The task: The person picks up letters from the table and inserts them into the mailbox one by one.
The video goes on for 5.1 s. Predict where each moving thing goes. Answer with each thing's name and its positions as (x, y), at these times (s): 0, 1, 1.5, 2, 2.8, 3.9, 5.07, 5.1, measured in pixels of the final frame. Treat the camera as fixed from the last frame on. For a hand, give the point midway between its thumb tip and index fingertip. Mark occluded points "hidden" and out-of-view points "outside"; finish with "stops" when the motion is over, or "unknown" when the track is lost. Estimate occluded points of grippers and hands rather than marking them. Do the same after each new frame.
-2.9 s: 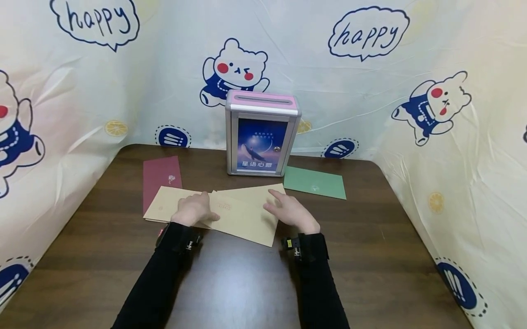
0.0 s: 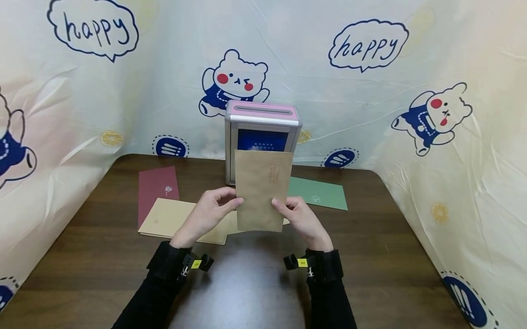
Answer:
tan paper envelope: (262, 192) (260, 182) (267, 95) (269, 61) (267, 87) (262, 98) hidden hidden
left hand: (241, 201) (239, 194) (247, 108) (250, 71) (246, 89) (247, 93) (232, 94) (231, 93)
right hand: (267, 204) (277, 195) (284, 110) (283, 70) (276, 95) (273, 92) (275, 101) (275, 100)

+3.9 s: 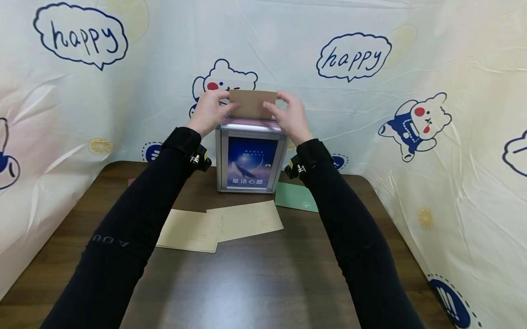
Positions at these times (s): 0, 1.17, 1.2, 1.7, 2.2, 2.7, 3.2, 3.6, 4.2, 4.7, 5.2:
tan paper envelope: (179, 229) (179, 229) (179, 229) (179, 229) (179, 229) (179, 229) (179, 229) (167, 213) (174, 215) (179, 191) (187, 192)
left hand: (237, 101) (222, 102) (221, 102) (193, 138) (180, 174) (152, 190) (141, 223) (140, 227) (145, 222) (159, 206) (166, 205)
right hand: (263, 101) (264, 109) (265, 108) (267, 151) (250, 194) (237, 206) (220, 216) (218, 217) unknown

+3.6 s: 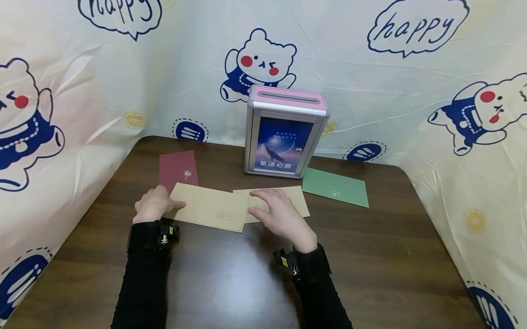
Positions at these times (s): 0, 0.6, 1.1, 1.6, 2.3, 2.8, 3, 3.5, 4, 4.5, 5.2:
tan paper envelope: (206, 207) (210, 210) (218, 200) (229, 195) (240, 191) (241, 187) (243, 186) (251, 181) (255, 180) (265, 160) (284, 81)
left hand: (171, 204) (176, 200) (190, 186) (197, 186) (215, 181) (215, 163) (219, 168) (235, 185) (240, 182) (250, 159) (267, 81)

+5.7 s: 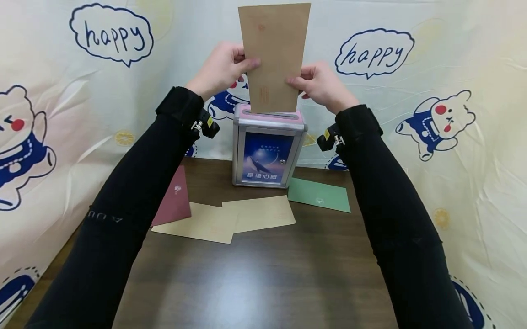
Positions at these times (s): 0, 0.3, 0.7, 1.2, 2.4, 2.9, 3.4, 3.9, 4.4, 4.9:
tan paper envelope: (274, 62) (276, 63) (275, 77) (273, 97) hidden hidden hidden hidden hidden hidden
left hand: (258, 58) (261, 59) (262, 71) (259, 91) (253, 105) (240, 105) (217, 127) (205, 165) (185, 184) (156, 206)
right hand: (284, 81) (285, 79) (283, 88) (282, 103) (285, 110) (290, 114) (291, 137) (269, 178) (251, 194) (246, 199)

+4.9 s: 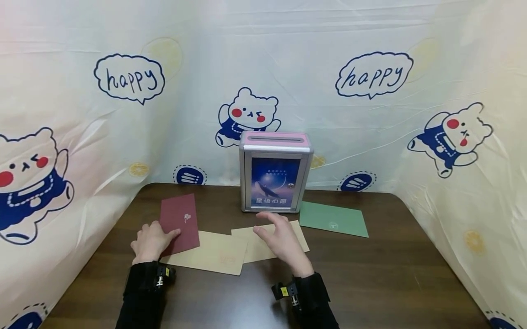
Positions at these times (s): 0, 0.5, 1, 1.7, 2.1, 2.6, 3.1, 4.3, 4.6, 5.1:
dark red envelope: (179, 223) (181, 223) (181, 219) (202, 227) (219, 239) (232, 218) (246, 190) (263, 209) (266, 209) (264, 191)
left hand: (165, 232) (165, 238) (164, 231) (184, 223) (202, 233) (198, 194) (230, 203) (244, 214) (248, 218) (246, 196)
right hand: (253, 223) (249, 225) (248, 225) (251, 218) (242, 236) (254, 232) (263, 213) (271, 212) (274, 212) (273, 195)

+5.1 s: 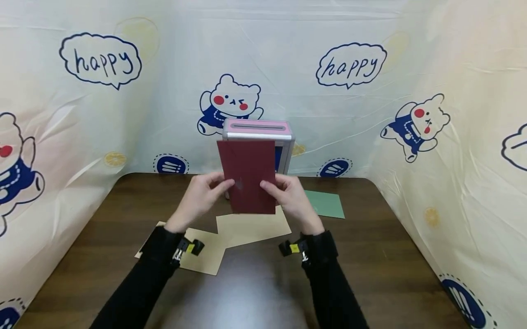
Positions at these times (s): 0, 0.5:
dark red envelope: (249, 178) (261, 111)
left hand: (231, 184) (238, 120)
right hand: (257, 183) (267, 122)

